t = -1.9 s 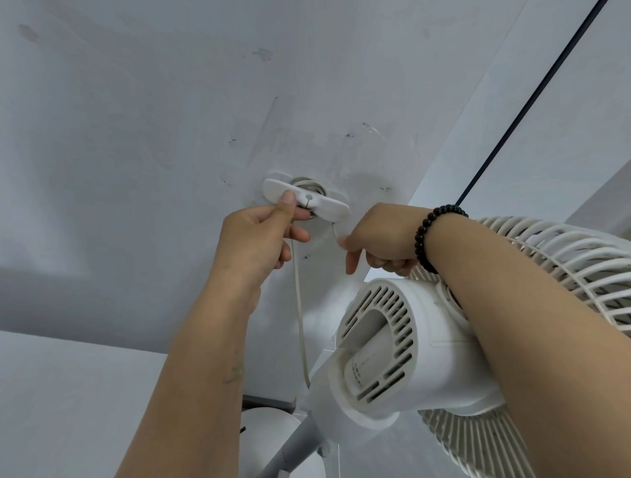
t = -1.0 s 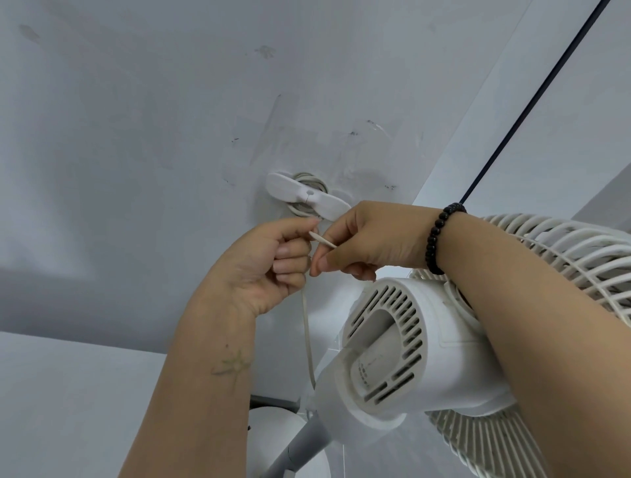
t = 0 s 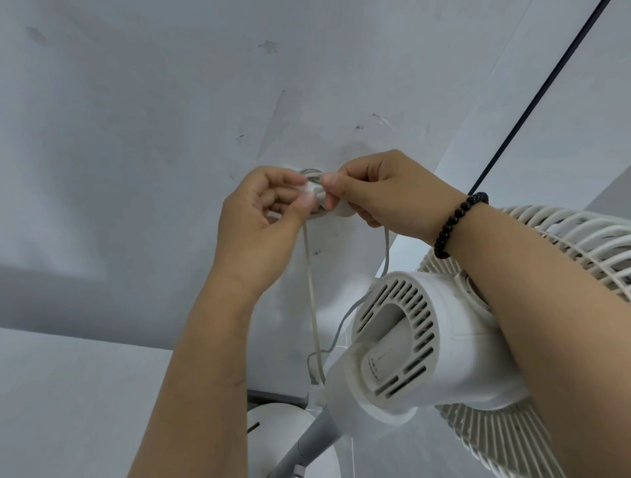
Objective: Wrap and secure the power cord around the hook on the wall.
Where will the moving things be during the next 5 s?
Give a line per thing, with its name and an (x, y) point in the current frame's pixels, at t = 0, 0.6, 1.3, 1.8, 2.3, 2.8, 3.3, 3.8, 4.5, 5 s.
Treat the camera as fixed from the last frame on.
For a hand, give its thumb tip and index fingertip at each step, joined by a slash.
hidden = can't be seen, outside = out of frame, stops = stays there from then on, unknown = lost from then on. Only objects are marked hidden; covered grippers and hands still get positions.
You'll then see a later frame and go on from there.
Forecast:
left hand: (313, 194)/(307, 182) (273, 176)/(243, 184) (295, 211)/(285, 205) (280, 199)/(273, 184) (273, 194)/(272, 180) (277, 188)/(272, 182) (288, 186)/(276, 181) (291, 185)/(282, 177) (283, 177)/(273, 190) (289, 178)/(291, 194)
right hand: (319, 173)/(328, 209) (340, 167)/(338, 193) (331, 157)/(326, 181) (332, 158)/(327, 181) (330, 159)/(334, 185) (333, 158)/(344, 179) (337, 158)/(345, 178) (348, 150)/(354, 171) (358, 184)/(366, 205) unknown

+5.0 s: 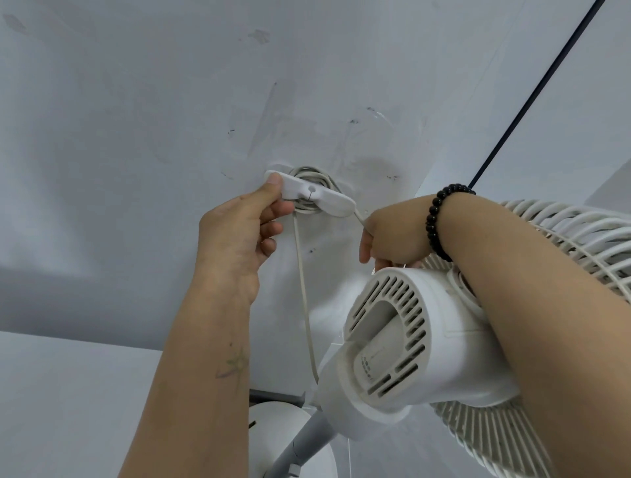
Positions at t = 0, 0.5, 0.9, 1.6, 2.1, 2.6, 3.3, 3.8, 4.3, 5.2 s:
white power cord with plug: (311, 174) (311, 174) (311, 174) (311, 202) (309, 207) (308, 209) (308, 208) stops
left hand: (281, 174)/(284, 191) (353, 217)/(351, 228) (348, 224)/(351, 226) (316, 228)/(307, 216) (315, 218)/(318, 226) (309, 217)/(319, 223) (291, 219)/(305, 216) (280, 205)/(288, 205) (278, 215)/(297, 203) (279, 213)/(288, 202)

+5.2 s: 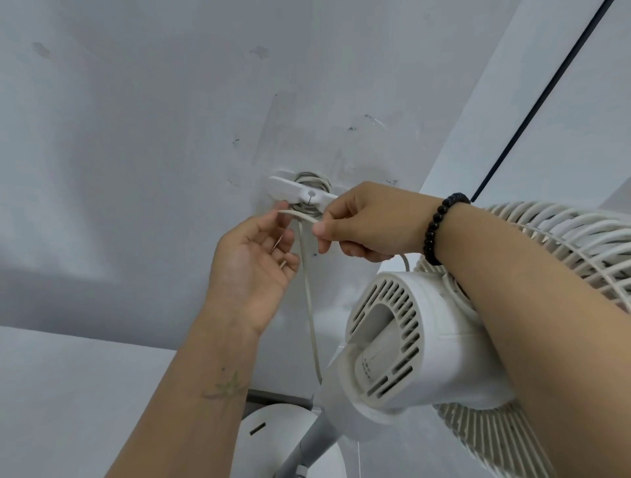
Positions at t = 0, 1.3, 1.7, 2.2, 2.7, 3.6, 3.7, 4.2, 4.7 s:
white power cord with plug: (306, 211) (301, 178) (307, 180) (312, 180) stops
left hand: (282, 218)/(291, 207) (271, 182)/(261, 164) (264, 183)/(254, 173) (267, 187)/(259, 191) (274, 196)/(242, 199) (273, 199)/(249, 194) (274, 200)/(249, 195) (272, 201)/(249, 200) (295, 209)/(291, 207)
right hand: (310, 229)/(323, 253) (319, 174)/(324, 206) (324, 168)/(330, 200) (336, 156)/(339, 190) (335, 152)/(341, 189) (368, 139)/(377, 156) (370, 139)/(379, 156) (375, 189)/(377, 203) (364, 206)/(365, 223)

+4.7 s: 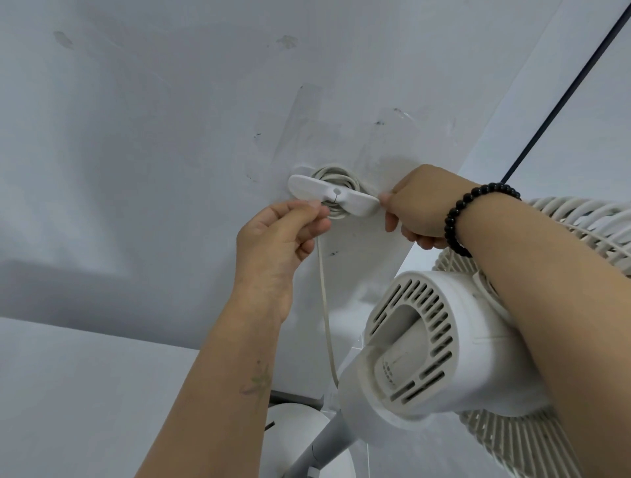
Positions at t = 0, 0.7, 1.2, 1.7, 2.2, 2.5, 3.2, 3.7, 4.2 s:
white power cord with plug: (337, 176) (334, 176) (332, 207) (331, 207) (332, 211) (332, 212) (334, 214) (325, 214) (325, 205)
left hand: (317, 207)/(314, 204) (350, 223)/(352, 223) (362, 217)/(363, 219) (364, 221)/(361, 217) (347, 223)/(342, 228) (344, 232)/(343, 237) (328, 204)/(335, 233) (300, 206)/(302, 211) (291, 209)/(303, 202)
right hand: (387, 204)/(389, 222) (375, 261)/(361, 249) (357, 279)/(330, 252) (352, 279)/(355, 281) (369, 260)/(376, 265) (360, 255)/(369, 253) (349, 242)/(360, 243) (347, 272)/(352, 276) (332, 198)/(353, 226)

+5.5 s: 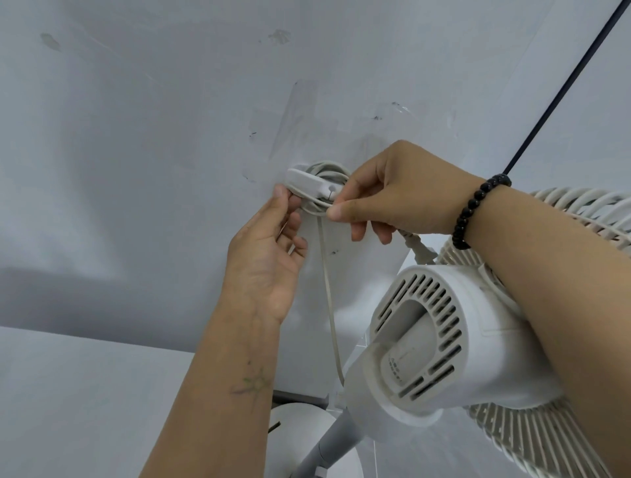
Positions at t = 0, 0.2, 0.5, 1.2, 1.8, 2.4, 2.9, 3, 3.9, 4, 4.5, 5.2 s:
white power cord with plug: (318, 202) (322, 200) (328, 172) (331, 172) (332, 171) (337, 172) (337, 173) (338, 172) (331, 205) (331, 205) (336, 174) (336, 183)
left hand: (288, 189)/(297, 193) (292, 185)/(298, 185) (299, 194)/(297, 179) (304, 202)/(291, 187) (304, 201)/(292, 186) (342, 204)/(356, 213) (357, 214)/(368, 215) (359, 214)/(369, 214) (358, 214)/(359, 227) (356, 215)/(355, 227) (353, 229)/(355, 214) (342, 203)/(333, 205)
right hand: (326, 209)/(338, 221) (335, 193)/(338, 202) (346, 156)/(347, 167) (362, 127)/(368, 147) (398, 144)/(403, 156) (394, 205)/(393, 235) (388, 249)/(398, 260) (375, 258)/(396, 271) (369, 255)/(371, 256) (365, 248)/(370, 250) (348, 221)/(352, 234) (341, 166)/(349, 153)

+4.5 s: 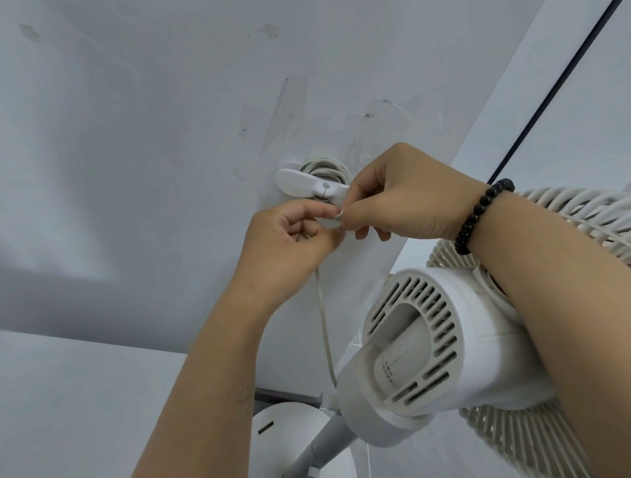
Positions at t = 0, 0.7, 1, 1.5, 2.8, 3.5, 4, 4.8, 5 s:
left hand: (344, 228)/(346, 213) (333, 203)/(324, 204) (333, 199)/(311, 199) (331, 201)/(327, 172) (328, 202)/(324, 169) (314, 202)/(297, 190) (315, 199)/(281, 197) (338, 208)/(295, 201) (339, 203)/(293, 193)
right hand: (339, 220)/(343, 233) (332, 165)/(340, 152) (335, 161)/(342, 146) (339, 175)/(330, 145) (341, 164)/(344, 135) (335, 175)/(348, 152) (340, 170)/(347, 147) stops

